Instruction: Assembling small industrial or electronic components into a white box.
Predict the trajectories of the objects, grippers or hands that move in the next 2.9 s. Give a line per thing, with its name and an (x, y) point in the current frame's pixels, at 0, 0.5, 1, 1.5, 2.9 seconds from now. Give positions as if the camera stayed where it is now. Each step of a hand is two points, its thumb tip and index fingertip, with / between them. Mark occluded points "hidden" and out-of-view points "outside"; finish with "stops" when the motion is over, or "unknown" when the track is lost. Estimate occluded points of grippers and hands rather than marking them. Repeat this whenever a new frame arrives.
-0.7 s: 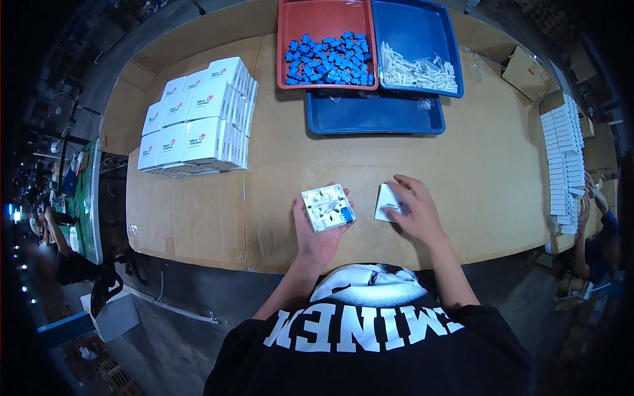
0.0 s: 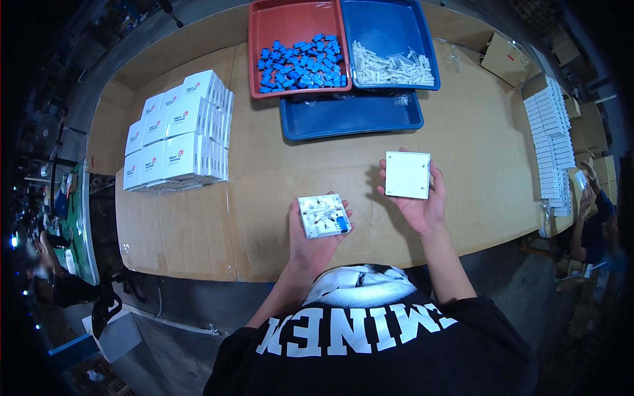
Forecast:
white square box with small components: (324, 216) (340, 223) (342, 226) stops
white square lid: (407, 175) (353, 197) (340, 207) (341, 213) (341, 214)
left hand: (298, 201)/(334, 195) (316, 206)/(351, 204) (318, 207)/(349, 201) (320, 207)/(351, 204) (324, 205)/(349, 203)
right hand: (434, 162)/(401, 150) (358, 190)/(340, 182) (343, 212)/(331, 201) (341, 220)/(329, 206) (336, 211)/(325, 208)

